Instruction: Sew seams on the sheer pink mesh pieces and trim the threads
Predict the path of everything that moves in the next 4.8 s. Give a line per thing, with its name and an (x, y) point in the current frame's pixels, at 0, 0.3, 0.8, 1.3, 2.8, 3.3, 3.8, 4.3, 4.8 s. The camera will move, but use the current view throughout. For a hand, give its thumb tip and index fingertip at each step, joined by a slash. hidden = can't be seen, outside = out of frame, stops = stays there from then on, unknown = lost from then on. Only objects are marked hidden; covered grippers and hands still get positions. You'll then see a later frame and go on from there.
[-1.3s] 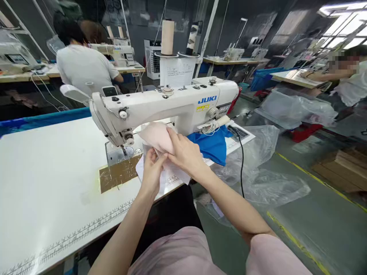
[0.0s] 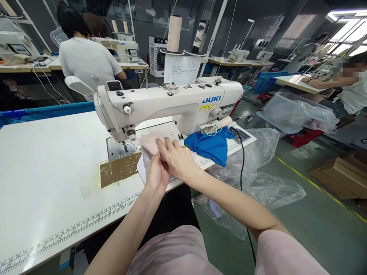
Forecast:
stack of pink mesh pieces: (154, 144) (160, 149) (158, 152) (159, 154) (153, 157) (151, 158) (150, 157) (155, 160) (157, 155)
white paper sheet: (143, 167) (143, 167) (143, 167) (143, 167) (143, 167) (143, 167) (143, 167) (187, 170) (184, 170)
left hand: (161, 152)/(163, 146) (157, 155)/(157, 147) (160, 158)/(147, 140) (157, 151)/(142, 139) (153, 154)/(148, 147) (152, 156)/(148, 148) (149, 147)/(156, 147) (167, 155)/(161, 147) (165, 154)/(159, 146)
right hand: (165, 155)/(158, 139) (165, 169)/(165, 137) (169, 157)/(172, 139) (178, 149)/(181, 137) (163, 164)/(156, 157) (158, 163)/(162, 155) (151, 166)/(146, 156) (170, 155)/(167, 147) (191, 165)/(190, 158)

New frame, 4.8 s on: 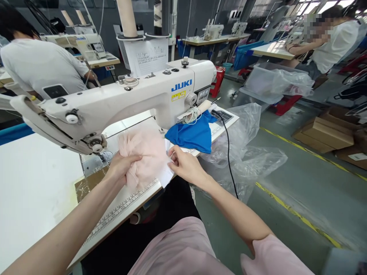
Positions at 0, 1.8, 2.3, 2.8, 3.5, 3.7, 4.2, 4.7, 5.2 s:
stack of pink mesh pieces: (143, 157) (145, 136) stops
white paper sheet: (166, 170) (288, 169) (267, 163) (260, 165) (243, 183) (244, 187) (249, 194) hidden hidden
clear plastic bag: (252, 170) (252, 170) (246, 161) (250, 163) (278, 231) (259, 227) (245, 225) (263, 207) (260, 219)
right hand: (173, 162)/(171, 155) (264, 157)/(267, 158) (245, 162)/(249, 162) (238, 170)/(239, 163) (224, 201)/(233, 183) (232, 208)/(232, 199) (244, 205)/(246, 201) unknown

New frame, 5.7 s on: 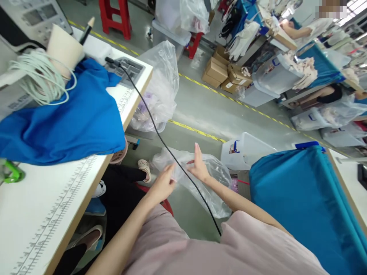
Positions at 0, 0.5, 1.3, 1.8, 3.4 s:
clear plastic bag: (198, 180) (185, 139) (168, 132) stops
green thread snips: (13, 173) (13, 173) (13, 173) (18, 186) (48, 184)
left hand: (173, 178)/(177, 160) (149, 194)/(153, 182) outside outside unknown
right hand: (187, 168)/(186, 149) (164, 120)/(166, 115) outside outside unknown

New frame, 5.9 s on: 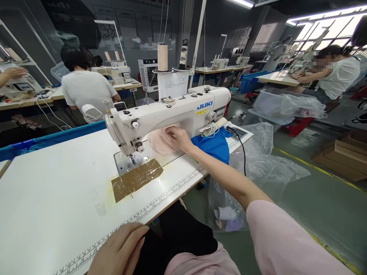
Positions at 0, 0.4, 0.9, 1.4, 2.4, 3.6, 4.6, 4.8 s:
single sheer pink mesh piece: hidden hidden hidden (183, 142) (166, 182) (135, 195) (137, 187) (137, 187)
right hand: (169, 133)/(165, 134) (171, 135)/(162, 130) (182, 128)/(175, 126) (189, 143)/(186, 145) (157, 166)/(162, 169) (136, 173)/(139, 175) (135, 170)/(134, 170) (135, 170)/(134, 170)

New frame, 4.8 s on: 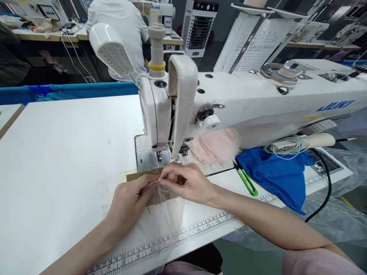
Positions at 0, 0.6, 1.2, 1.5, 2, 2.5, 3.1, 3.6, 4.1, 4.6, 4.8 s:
single sheer pink mesh piece: (161, 214) (158, 218) (166, 200) (168, 200) (168, 193) (169, 191) (168, 194) (169, 191) (169, 192) (165, 195) (164, 188)
left hand: (156, 181)/(161, 181) (156, 188)/(158, 185) (158, 182)/(156, 169) (157, 186)/(166, 176) (165, 183)/(165, 165) (166, 180)/(164, 162) (164, 182)/(163, 163) (165, 182)/(165, 162) (164, 181)/(163, 162) (154, 220)/(157, 211) (146, 195)/(156, 200)
right hand: (162, 182)/(160, 181) (167, 190)/(163, 195) (166, 170)/(162, 173) (164, 165)/(163, 168) (169, 171)/(168, 164) (169, 167)/(169, 162) (169, 167)/(168, 161) (170, 165)/(170, 162) (170, 166)/(168, 161) (184, 191)/(185, 195) (181, 184)/(181, 188)

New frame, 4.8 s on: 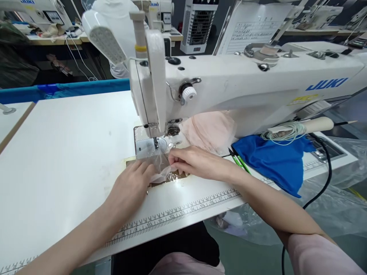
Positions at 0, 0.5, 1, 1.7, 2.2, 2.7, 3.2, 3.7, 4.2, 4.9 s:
single sheer pink mesh piece: (159, 170) (158, 154) (159, 169) (160, 167) (158, 162) (156, 154) (156, 150) (160, 158) (160, 155) (159, 150)
left hand: (142, 176)/(152, 182) (162, 161)/(150, 169) (157, 177)/(155, 178) (158, 179)/(161, 171) (155, 169)/(159, 162) (152, 159)/(158, 152) (156, 148)/(159, 153) (156, 169)/(163, 160) (153, 168)/(162, 156) (150, 163)/(159, 155)
right hand: (174, 165)/(174, 169) (172, 149)/(163, 150) (171, 168)/(171, 172) (167, 166)/(167, 170) (169, 159)/(167, 163) (166, 149)/(163, 152) (164, 148)/(161, 148) (168, 158)/(164, 163) (168, 156)/(165, 160) (166, 153)/(162, 155)

